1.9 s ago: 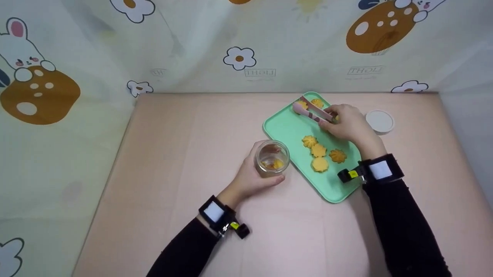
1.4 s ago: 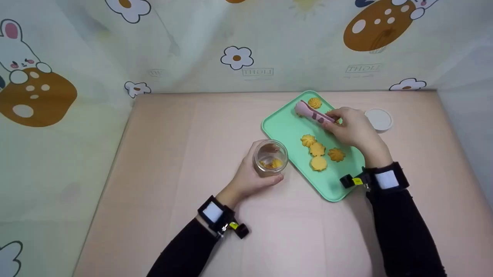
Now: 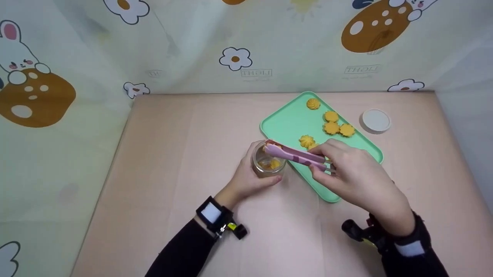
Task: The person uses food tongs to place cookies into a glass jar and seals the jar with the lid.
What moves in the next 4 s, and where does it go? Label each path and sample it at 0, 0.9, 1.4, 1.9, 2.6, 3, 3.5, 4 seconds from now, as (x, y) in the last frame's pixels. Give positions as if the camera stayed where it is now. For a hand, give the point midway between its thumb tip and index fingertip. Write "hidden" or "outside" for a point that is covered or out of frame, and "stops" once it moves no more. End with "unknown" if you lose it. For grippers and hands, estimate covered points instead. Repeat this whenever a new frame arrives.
pink food tongs: (303, 158) (300, 164) (301, 162) (315, 130) (349, 119) (349, 124) (342, 129) (339, 128)
yellow flower-shaped cookie: (268, 148) (269, 157) (263, 164) stops
yellow flower-shaped cookie: (331, 116) (331, 116) (331, 116) (331, 116) (331, 116) (331, 116) (321, 119) (319, 120)
right hand: (309, 165) (302, 170) (301, 167) (316, 135) (348, 124) (350, 130) (342, 135) (341, 133)

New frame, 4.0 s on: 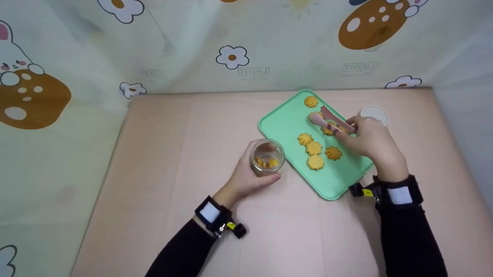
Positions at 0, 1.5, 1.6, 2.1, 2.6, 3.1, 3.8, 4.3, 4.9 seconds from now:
pink food tongs: (337, 125) (334, 126) (334, 124) (323, 127) (309, 155) (303, 159) (303, 160) (303, 159) (325, 127)
yellow flower-shaped cookie: (317, 118) (307, 116) (307, 113) (285, 111) (266, 147) (265, 155) (264, 157) (273, 159) (273, 159)
right hand: (339, 131) (333, 132) (333, 130) (323, 136) (312, 164) (307, 167) (306, 168) (306, 166) (329, 135)

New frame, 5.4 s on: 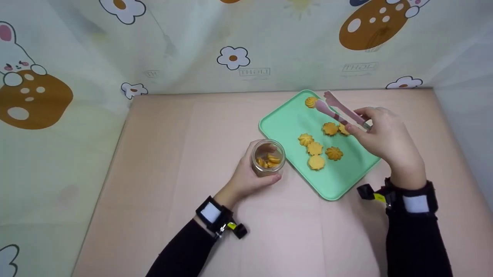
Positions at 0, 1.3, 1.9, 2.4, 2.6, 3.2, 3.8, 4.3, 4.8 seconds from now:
pink food tongs: (347, 115) (355, 133) (353, 132) (348, 137) (348, 138) (343, 116) (312, 129) (300, 155) (300, 152)
yellow flower-shaped cookie: (330, 129) (330, 129) (329, 129) (325, 131) (325, 131) (316, 103) (277, 120) (266, 157) (269, 160)
right hand: (346, 123) (357, 138) (355, 140) (351, 144) (350, 144) (343, 123) (317, 138) (305, 161) (302, 158)

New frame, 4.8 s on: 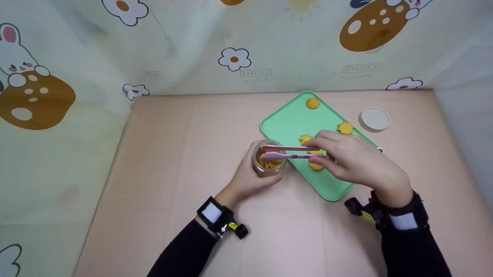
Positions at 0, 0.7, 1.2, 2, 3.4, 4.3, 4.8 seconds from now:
pink food tongs: (301, 152) (302, 153) (307, 147) (330, 113) (330, 114) (331, 133) (330, 132)
yellow swirl cookie: (312, 103) (312, 103) (312, 103) (312, 103) (311, 111) (310, 127) (309, 127)
right hand: (303, 158) (305, 159) (312, 153) (331, 119) (329, 119) (331, 138) (330, 138)

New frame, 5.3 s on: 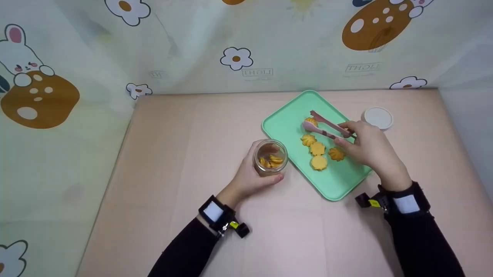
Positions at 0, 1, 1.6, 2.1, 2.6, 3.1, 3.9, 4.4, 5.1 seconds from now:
pink food tongs: (332, 130) (310, 151) (306, 161) (307, 162) (329, 140) (373, 127) (369, 134) (362, 140) (367, 140)
yellow swirl cookie: (310, 124) (276, 143) (272, 154) (273, 157) (270, 162) stops
yellow flower-shaped cookie: (348, 128) (348, 128) (348, 128) (348, 128) (348, 128) (348, 128) (347, 128) (344, 137) (343, 136)
right hand: (333, 136) (311, 157) (306, 167) (308, 169) (331, 147) (377, 134) (373, 142) (364, 145) (372, 145)

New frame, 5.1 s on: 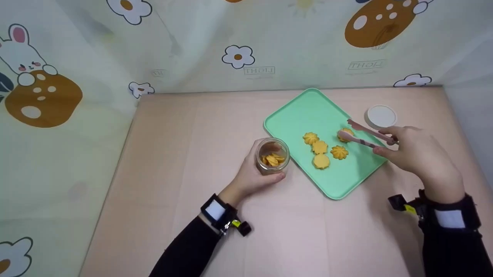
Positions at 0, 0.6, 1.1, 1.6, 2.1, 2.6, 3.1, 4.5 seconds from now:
pink food tongs: (371, 138) (367, 145) (365, 134) (340, 137) (326, 145) (310, 151) (304, 155) (339, 140)
yellow flower-shaped cookie: (345, 135) (341, 138) (333, 124) (300, 131) (287, 143) (274, 152) (269, 157) (270, 161)
right hand: (375, 143) (369, 151) (367, 140) (345, 146) (331, 153) (314, 158) (308, 162) (341, 145)

